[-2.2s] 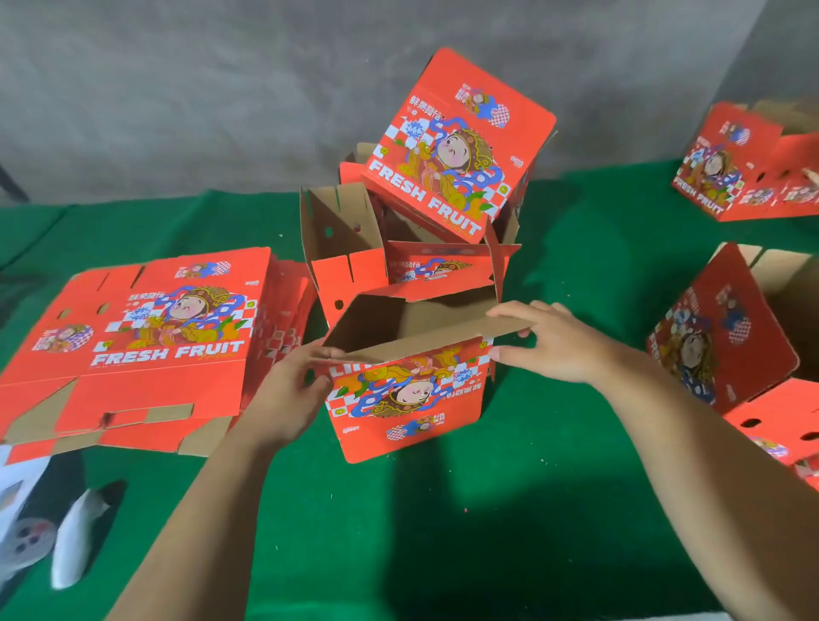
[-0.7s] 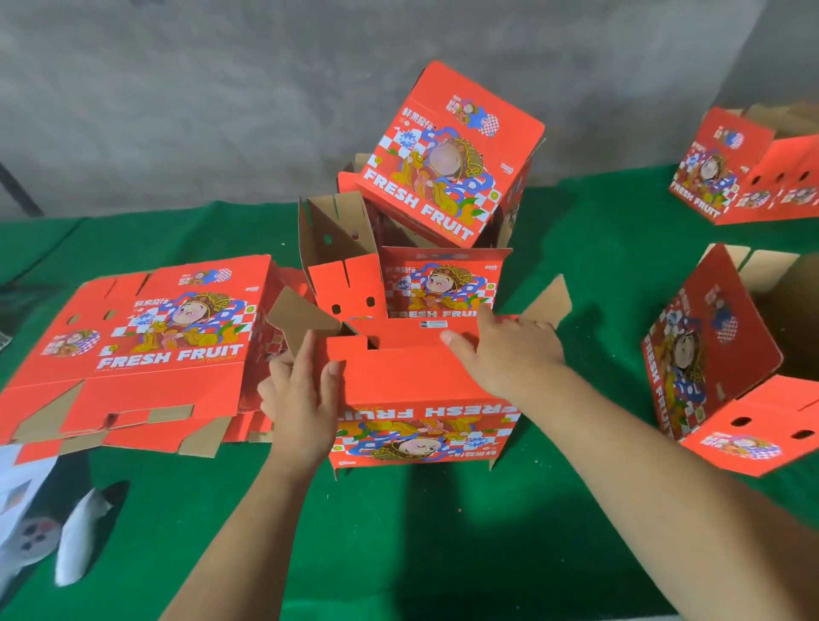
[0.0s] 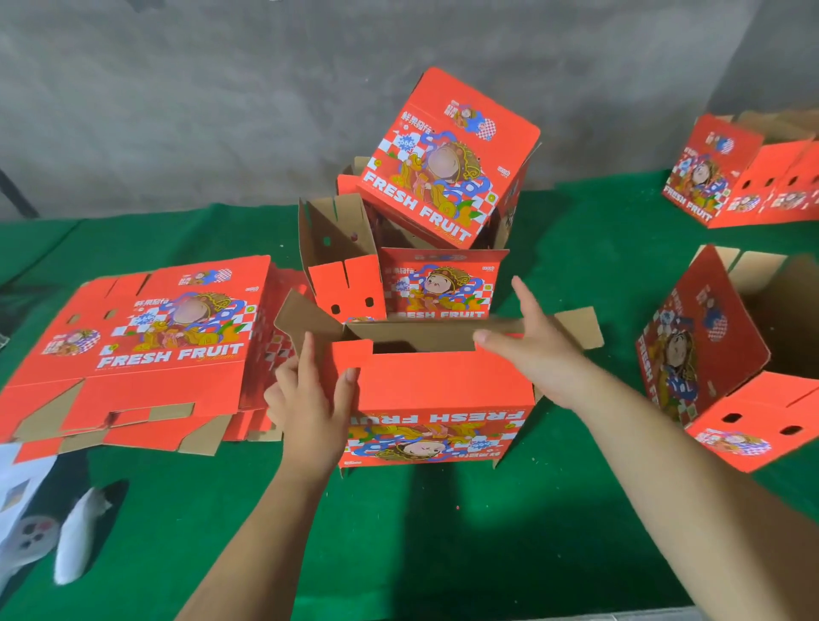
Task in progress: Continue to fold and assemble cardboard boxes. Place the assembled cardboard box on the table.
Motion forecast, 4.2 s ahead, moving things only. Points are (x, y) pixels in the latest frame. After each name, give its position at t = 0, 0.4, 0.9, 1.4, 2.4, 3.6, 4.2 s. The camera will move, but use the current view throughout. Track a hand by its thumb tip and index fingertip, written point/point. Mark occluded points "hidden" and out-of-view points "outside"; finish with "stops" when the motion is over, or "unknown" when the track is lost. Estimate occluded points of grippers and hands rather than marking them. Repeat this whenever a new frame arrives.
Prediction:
red Fresh Fruit cardboard box: (429, 391) (431, 385) (435, 384) (436, 398) (496, 353) (483, 368) (618, 386)
left hand: (347, 368)/(307, 335) (322, 378)/(325, 352) (391, 348)/(378, 308) (400, 355)/(373, 331) (421, 404)/(416, 345) (401, 362)/(425, 380) (576, 388)/(540, 350)
right hand: (475, 336)/(506, 278) (486, 312)/(503, 316) (532, 348)/(587, 303) (492, 326)/(510, 327) (529, 387)/(531, 394) (570, 382)/(537, 387) (668, 427)/(677, 414)

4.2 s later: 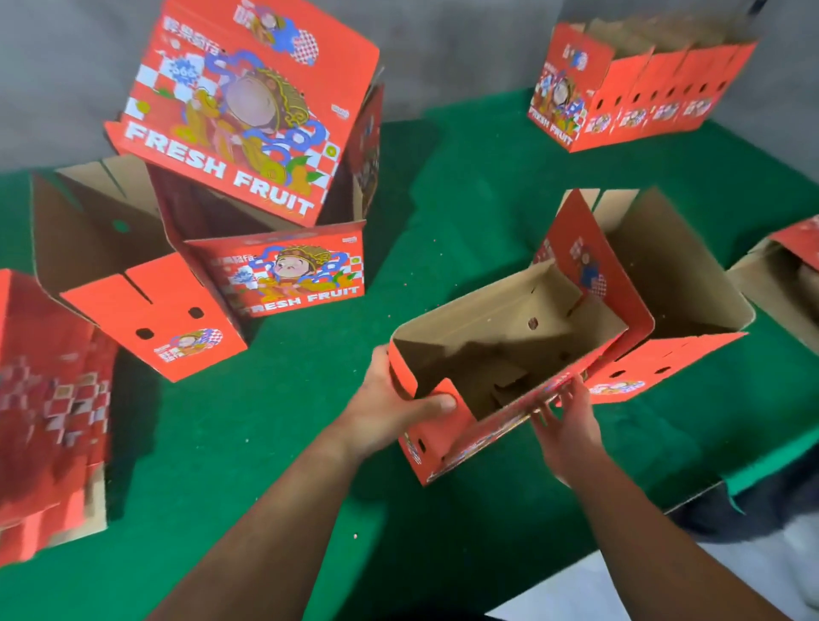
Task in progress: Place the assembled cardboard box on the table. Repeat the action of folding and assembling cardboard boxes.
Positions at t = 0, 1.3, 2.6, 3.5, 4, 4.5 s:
red Fresh Fruit cardboard box: (502, 369) (439, 298) (570, 300) (624, 283) stops
red Fresh Fruit cardboard box: (646, 292) (554, 276) (713, 258) hidden hidden hidden
left hand: (456, 406)/(415, 350) (443, 341)/(387, 334) (556, 390)/(526, 360) (464, 384)/(468, 367) (317, 367)/(322, 361) outside
right hand: (551, 394)/(558, 379) (502, 348)/(608, 322) (541, 381)/(634, 366) (543, 314)/(627, 262) (329, 354)/(368, 282) (52, 464)/(91, 386)

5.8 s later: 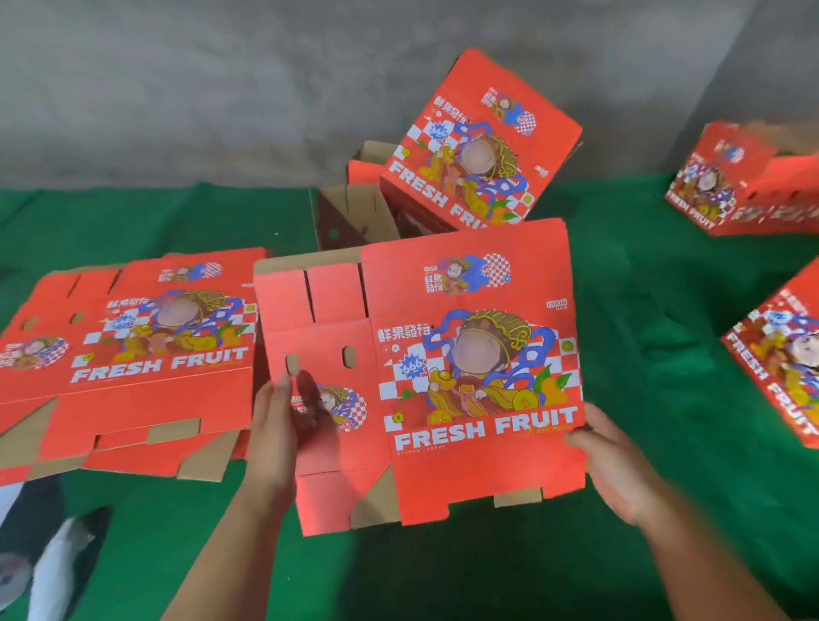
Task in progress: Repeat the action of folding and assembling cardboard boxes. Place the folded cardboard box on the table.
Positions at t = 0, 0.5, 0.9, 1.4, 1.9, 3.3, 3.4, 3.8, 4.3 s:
red Fresh Fruit cardboard box: (422, 371) (519, 376) (551, 375) (552, 396) (530, 373) (489, 386) (491, 383) (536, 380) (544, 382)
left hand: (289, 375)/(301, 384) (413, 364)/(418, 353) (400, 346)/(431, 355) (428, 335)/(399, 301) (429, 318)/(386, 320) (368, 381)/(378, 374) (363, 366)/(371, 349) (439, 358)/(436, 294) (474, 342)/(434, 315)
right hand: (562, 436)/(549, 411) (609, 404)/(604, 404) (691, 351)/(617, 351) (642, 295)/(608, 313) (606, 313)/(626, 334) (596, 296)/(604, 292) (601, 294)/(587, 297) (638, 285)/(607, 273) (599, 373)/(594, 342)

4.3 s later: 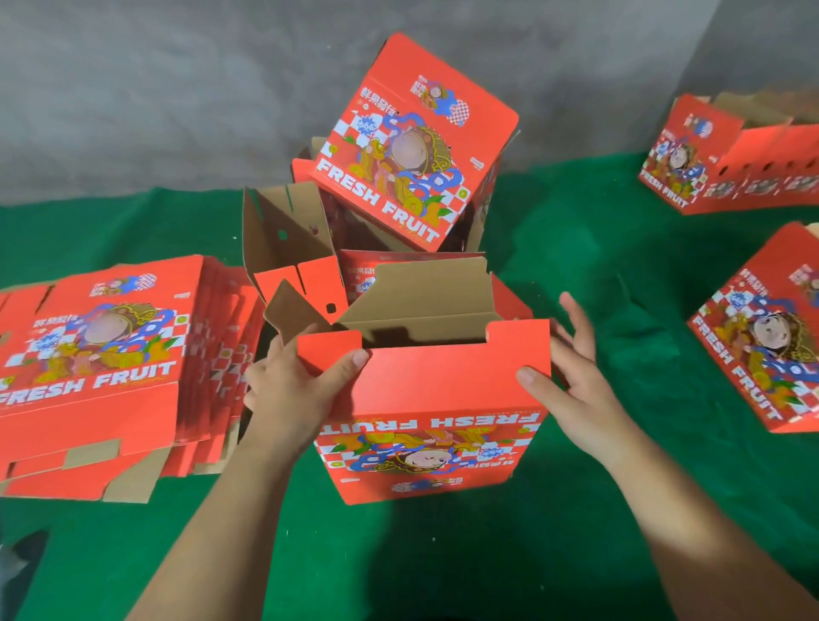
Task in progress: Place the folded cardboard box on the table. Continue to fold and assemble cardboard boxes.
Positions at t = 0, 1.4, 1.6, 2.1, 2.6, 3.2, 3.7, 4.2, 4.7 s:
red Fresh Fruit cardboard box: (429, 391) (436, 375) (434, 373) (441, 369) (428, 370) (430, 376) (439, 372) (438, 371) (453, 386)
left hand: (363, 350)/(336, 321) (337, 342)/(298, 300) (313, 346)/(308, 310) (321, 348)/(342, 300) (317, 340)/(296, 282) (325, 347)/(339, 286) (347, 361)/(369, 305) (405, 337)/(395, 285) (389, 309)/(397, 318)
right hand: (511, 373)/(508, 340) (514, 362)/(545, 319) (521, 363)/(507, 289) (436, 344)/(438, 291) (443, 344)/(463, 292) (396, 440)/(367, 377) (366, 421)/(373, 326) (501, 335)/(530, 266) (546, 311)/(523, 338)

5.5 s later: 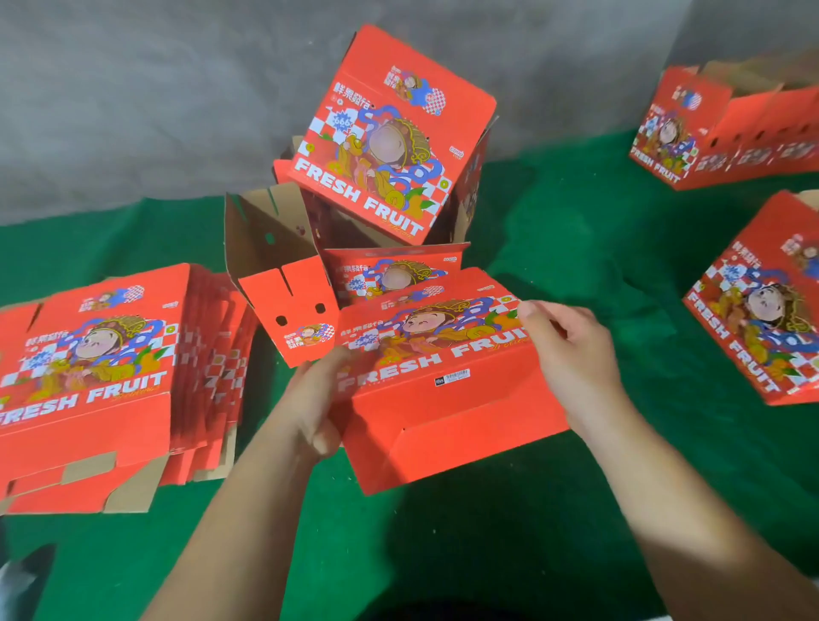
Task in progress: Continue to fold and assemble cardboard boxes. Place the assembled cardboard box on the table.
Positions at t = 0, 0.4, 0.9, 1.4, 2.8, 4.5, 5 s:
red Fresh Fruit cardboard box: (442, 374) (483, 363) (497, 355) (609, 364) (624, 367) stops
red Fresh Fruit cardboard box: (79, 378) (79, 378) (79, 378) (79, 378) outside (195, 476) (141, 447)
left hand: (364, 345)/(358, 345) (384, 416)/(370, 359) (424, 393)/(413, 337) (431, 406)/(420, 376) (207, 452)/(168, 401) (244, 406)/(255, 408) (231, 367)/(236, 324)
right hand: (525, 305)/(515, 310) (547, 367)/(576, 347) (530, 427)/(541, 392) (600, 437)/(698, 397) (258, 404)/(300, 374) (503, 383)/(481, 392) (505, 339)/(448, 336)

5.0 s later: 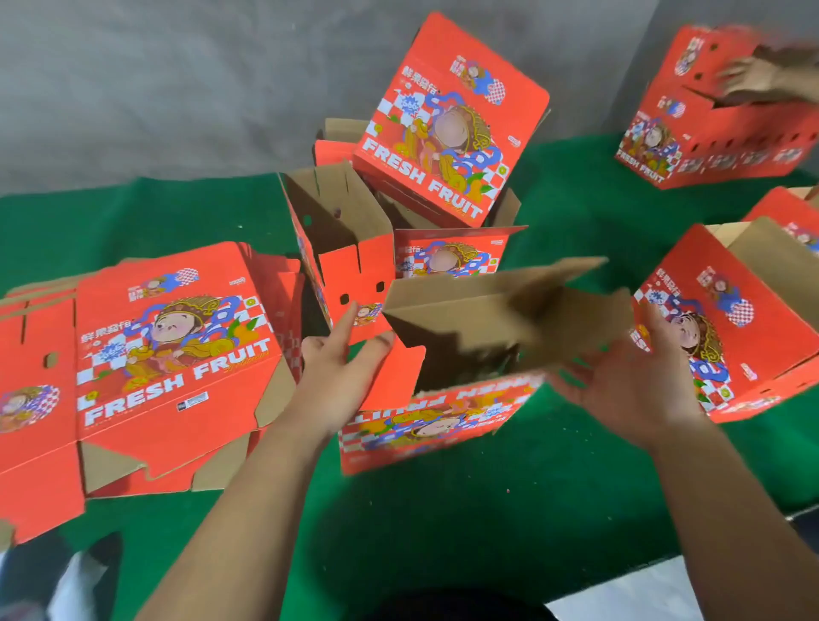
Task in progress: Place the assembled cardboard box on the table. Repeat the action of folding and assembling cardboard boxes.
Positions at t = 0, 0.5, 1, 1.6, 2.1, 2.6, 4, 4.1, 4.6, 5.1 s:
red Fresh Fruit cardboard box: (467, 365) (426, 339) (488, 326) (458, 369) (471, 350) (479, 329) (481, 358) (487, 358) (477, 367) (514, 339)
left hand: (388, 327)/(359, 291) (351, 327)/(357, 330) (438, 372)/(442, 366) (370, 359)/(356, 331) (381, 409)/(383, 401) (377, 370)/(362, 325) (413, 290)/(382, 287) (397, 283)/(395, 310) (411, 308)/(381, 315) (454, 383)/(434, 369)
right hand: (630, 297)/(567, 298) (404, 407)/(483, 320) (590, 318)/(587, 325) (574, 263)/(548, 277) (557, 255)/(544, 290) (582, 263)/(554, 247) (524, 320)/(506, 322) (540, 287)/(522, 289) (489, 312)/(499, 291) (565, 341)/(573, 301)

